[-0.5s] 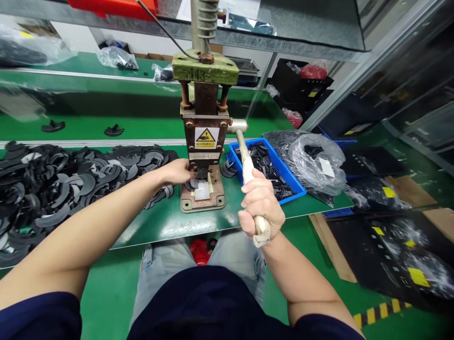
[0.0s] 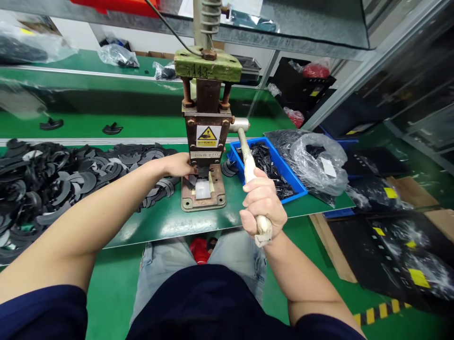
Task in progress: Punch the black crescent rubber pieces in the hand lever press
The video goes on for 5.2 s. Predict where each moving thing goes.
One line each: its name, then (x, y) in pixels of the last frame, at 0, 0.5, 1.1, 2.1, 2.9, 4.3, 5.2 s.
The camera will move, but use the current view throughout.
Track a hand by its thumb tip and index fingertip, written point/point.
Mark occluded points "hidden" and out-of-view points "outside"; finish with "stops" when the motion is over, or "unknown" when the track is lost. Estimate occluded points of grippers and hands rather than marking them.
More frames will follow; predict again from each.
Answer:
tape-wrapped press lever: (250, 173) (251, 173) (259, 176) (259, 174) (251, 173) (302, 110) (302, 110)
black crescent rubber piece: hidden (190, 182) (190, 182) (190, 182) (189, 188) (197, 205) (183, 214)
black crescent rubber piece: hidden (175, 181) (181, 179) (193, 177) (189, 174) (189, 222) (177, 219)
right hand: (238, 210)/(246, 214) (239, 209)/(246, 214) (247, 204)/(256, 212) (250, 203)/(258, 210) (241, 209)/(249, 214) (205, 206)/(206, 205) (184, 219)/(190, 223)

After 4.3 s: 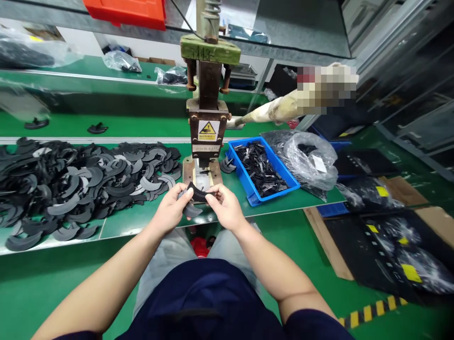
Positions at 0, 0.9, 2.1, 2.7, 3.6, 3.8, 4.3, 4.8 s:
tape-wrapped press lever: (284, 109) (284, 109) (284, 109) (284, 109) (260, 155) (250, 164) (248, 164) (246, 166)
black crescent rubber piece: (199, 194) (186, 203) (200, 197) (200, 195) (199, 171) (199, 171) hidden hidden
black crescent rubber piece: (192, 210) (180, 209) (181, 225) (186, 213) (190, 185) (189, 185) (190, 218) (190, 265)
left hand: (195, 190)/(191, 195) (185, 190)/(181, 197) (198, 202)/(195, 206) (198, 197)/(198, 195) (200, 175)/(200, 174) (200, 174)/(197, 174) (202, 256)/(203, 252) (196, 260)/(196, 243)
right hand: (206, 195)/(207, 195) (187, 207)/(192, 212) (202, 203)/(198, 194) (207, 196)/(207, 195) (256, 191)/(257, 195) (241, 204)/(247, 209) (239, 202)/(244, 207) (239, 200)/(245, 206)

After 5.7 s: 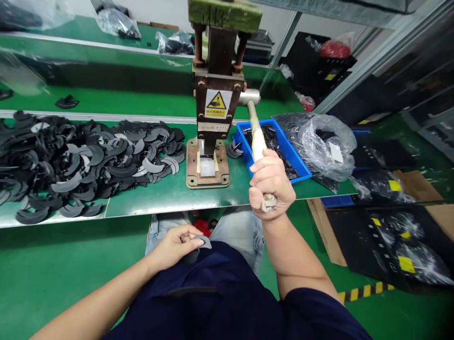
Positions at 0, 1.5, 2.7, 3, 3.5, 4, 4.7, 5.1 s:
black crescent rubber piece: (201, 242) (180, 200) (192, 169) (192, 167) (176, 175) (207, 252) (187, 158) (196, 152)
left hand: (202, 239)/(200, 238) (179, 204)/(174, 211) (206, 154)/(199, 160) (206, 156)/(199, 162) (191, 150)/(191, 161) (204, 254)/(214, 252) (193, 156)/(186, 163) (202, 154)/(194, 156)

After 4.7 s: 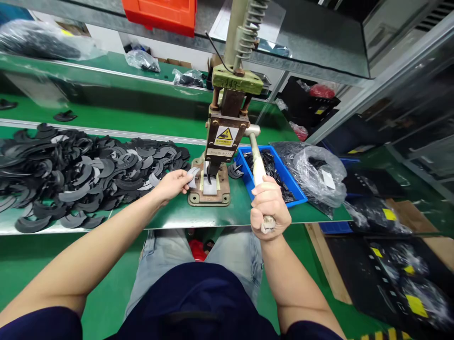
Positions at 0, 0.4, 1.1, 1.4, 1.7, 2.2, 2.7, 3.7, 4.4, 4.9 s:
tape-wrapped press lever: (260, 173) (259, 171) (263, 169) (312, 119) (313, 123) stops
black crescent rubber piece: (209, 176) (209, 176) (209, 176) (209, 176) (208, 189) (212, 199) (211, 202) hidden (179, 116) (179, 116)
black crescent rubber piece: (192, 176) (200, 171) (201, 172) (196, 172) (197, 187) (203, 197) (208, 196) hidden (175, 115) (175, 115)
left hand: (198, 175)/(190, 180) (206, 173)/(198, 174) (208, 175)/(197, 175) (206, 173)/(192, 176) (205, 187)/(191, 192) (213, 201)/(195, 204) (212, 204)/(201, 214) (174, 166)/(169, 168) (181, 151)/(178, 154) (195, 206)/(193, 209)
right hand: (252, 207)/(255, 214) (253, 207)/(255, 213) (263, 205)/(260, 205) (324, 138)/(346, 98) (209, 199)/(212, 189) (211, 206)/(211, 202) (213, 210)/(211, 205) (235, 201)/(233, 195) (237, 196)/(236, 190) (233, 177)/(234, 175)

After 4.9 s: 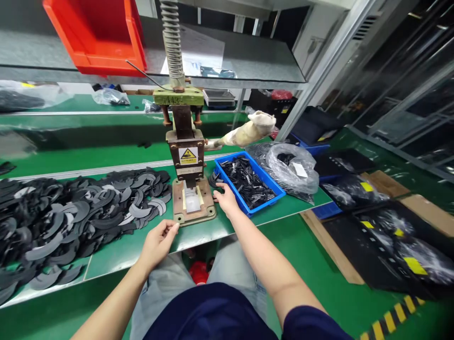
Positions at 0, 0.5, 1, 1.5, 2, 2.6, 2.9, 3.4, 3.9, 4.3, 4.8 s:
tape-wrapped press lever: (240, 135) (240, 135) (240, 135) (236, 137) (233, 156) (225, 181) stops
black crescent rubber piece: (215, 182) (216, 179) (195, 224) (178, 192) (183, 194) (184, 195) (186, 195) (187, 195) (187, 195) (182, 194) (179, 195)
left hand: (178, 226)/(177, 229) (176, 225)/(175, 228) (193, 214)/(199, 219) (182, 190)/(175, 189) (187, 190)/(177, 192) (186, 190)/(177, 190) (188, 193)/(180, 196) (190, 188)/(179, 196) (186, 191)/(179, 200) (190, 188)/(184, 188) (169, 207)/(162, 206)
right hand: (213, 188)/(214, 186) (215, 192)/(217, 183) (206, 227)/(201, 229) (245, 162)/(257, 111) (235, 158)/(238, 168) (222, 221)/(228, 224) stops

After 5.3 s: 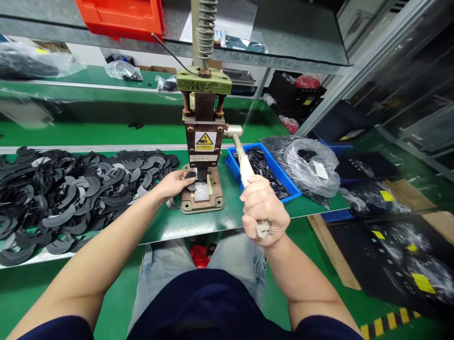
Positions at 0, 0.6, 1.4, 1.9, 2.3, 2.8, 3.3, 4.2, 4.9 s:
tape-wrapped press lever: (248, 174) (272, 119) (272, 127) (248, 173) (247, 174) (246, 175) (247, 173) (283, 120) (283, 120)
black crescent rubber piece: (190, 185) (190, 185) hidden hidden hidden hidden hidden (198, 209) (219, 209)
black crescent rubber piece: (182, 184) (192, 175) (196, 184) (196, 185) (195, 180) (196, 182) (199, 190) (189, 205) (218, 207)
right hand: (243, 217)/(248, 221) (330, 91)/(289, 135) (295, 106)/(284, 130) (243, 216)/(248, 217) (239, 217)/(246, 220) (239, 218)/(246, 220) (240, 217)/(246, 220) (209, 208)/(216, 193) (225, 211)/(225, 211)

